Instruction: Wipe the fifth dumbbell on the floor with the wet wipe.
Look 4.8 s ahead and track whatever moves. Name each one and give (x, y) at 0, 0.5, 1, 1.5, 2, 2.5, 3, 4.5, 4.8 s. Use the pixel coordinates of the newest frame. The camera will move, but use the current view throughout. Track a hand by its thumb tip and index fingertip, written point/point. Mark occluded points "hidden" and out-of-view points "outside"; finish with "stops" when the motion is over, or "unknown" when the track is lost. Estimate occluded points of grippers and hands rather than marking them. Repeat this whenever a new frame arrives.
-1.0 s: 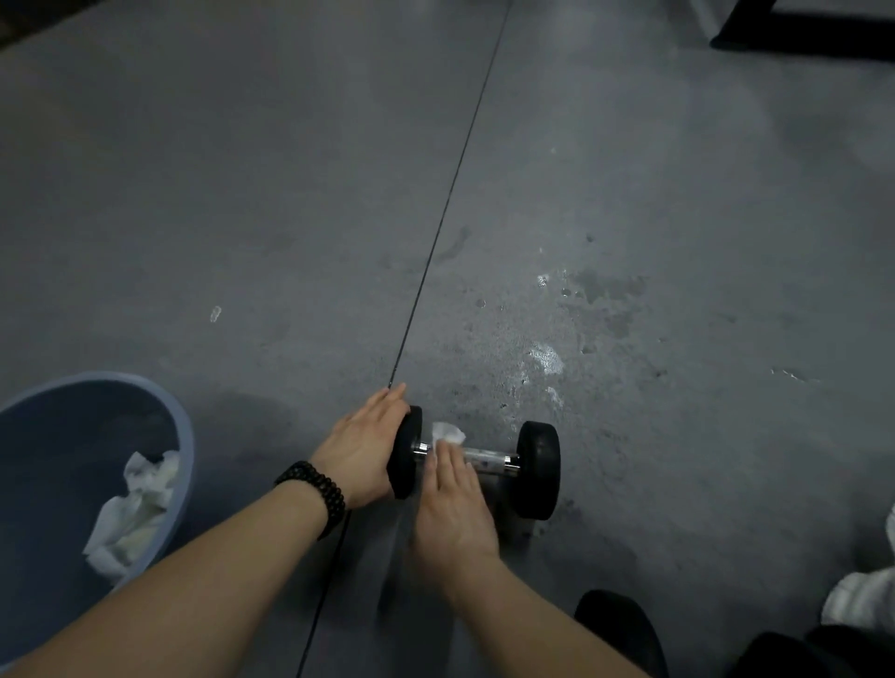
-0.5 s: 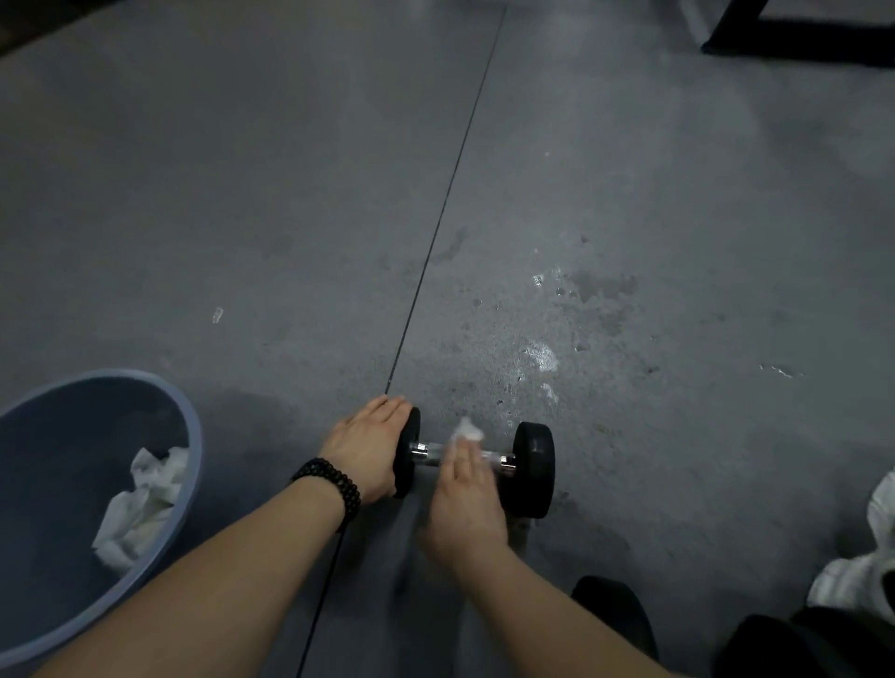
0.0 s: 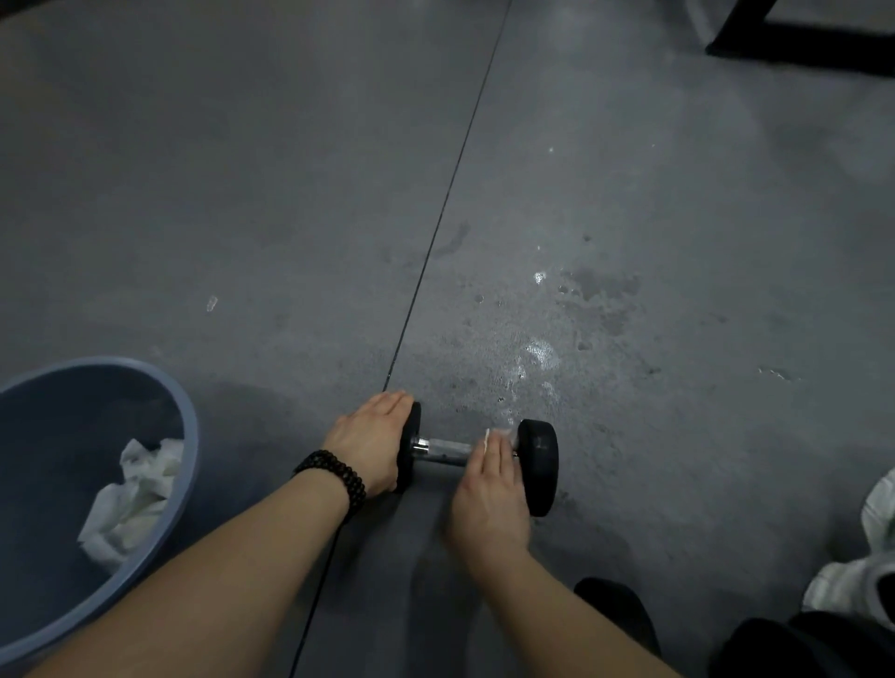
small black dumbbell with chrome handle: (468, 456) (468, 454) (465, 463) (464, 486) (465, 483) (465, 482) (462, 487) (460, 510) (461, 511)
white wet wipe: (496, 435) (464, 425) (476, 436) (450, 456) (466, 458) (496, 458) (475, 461) (461, 487) (436, 481)
left hand: (394, 476)/(408, 385) (394, 476)/(407, 383) (396, 506)/(405, 405) (398, 523)/(407, 410) (398, 518)/(409, 408) (398, 520)/(408, 410) (396, 536)/(411, 414) (378, 533)/(405, 435) (386, 548)/(398, 431)
right hand: (469, 484)/(493, 427) (452, 487)/(466, 426) (441, 504)/(471, 440) (445, 524)/(459, 460) (435, 516)/(462, 448) (464, 508)/(490, 454) (452, 527)/(476, 463) (445, 542)/(461, 473) (428, 572)/(429, 522)

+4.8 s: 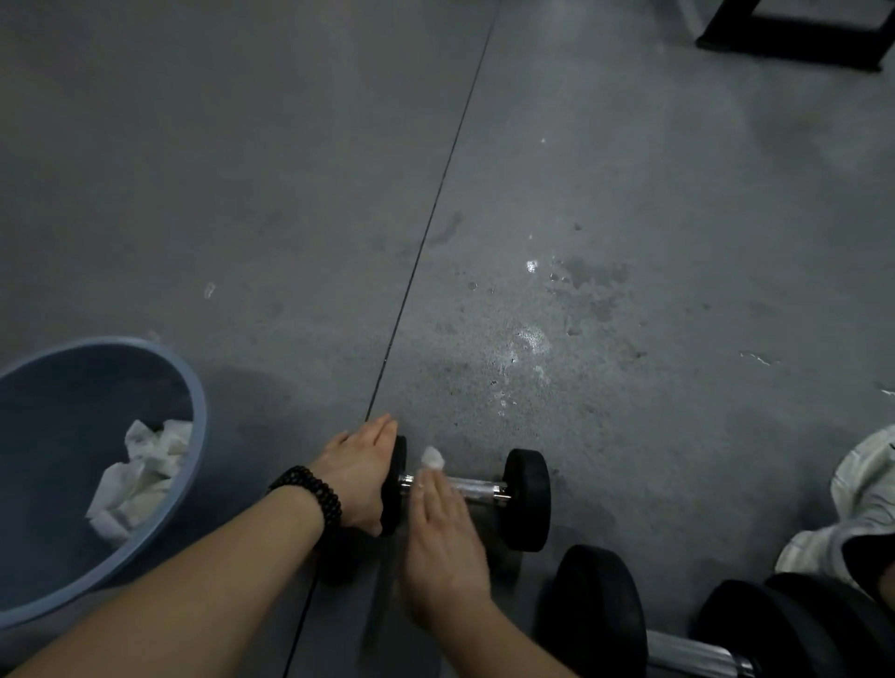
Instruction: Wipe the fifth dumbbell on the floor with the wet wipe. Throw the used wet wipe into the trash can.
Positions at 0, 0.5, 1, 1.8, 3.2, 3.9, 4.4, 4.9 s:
small black dumbbell with chrome handle: (456, 489) (454, 510) stops
white wet wipe: (432, 459) (474, 484) (448, 483) (437, 490) outside outside hidden hidden
left hand: (385, 522)/(396, 412) (385, 547)/(403, 420) (389, 551)/(402, 424) (387, 553)/(401, 427) (476, 108)/(349, 17) outside unknown
right hand: (425, 542)/(426, 498) (458, 558)/(467, 519) (387, 622)/(441, 521) (449, 553)/(462, 516) (863, 86)/(841, 21) outside unknown

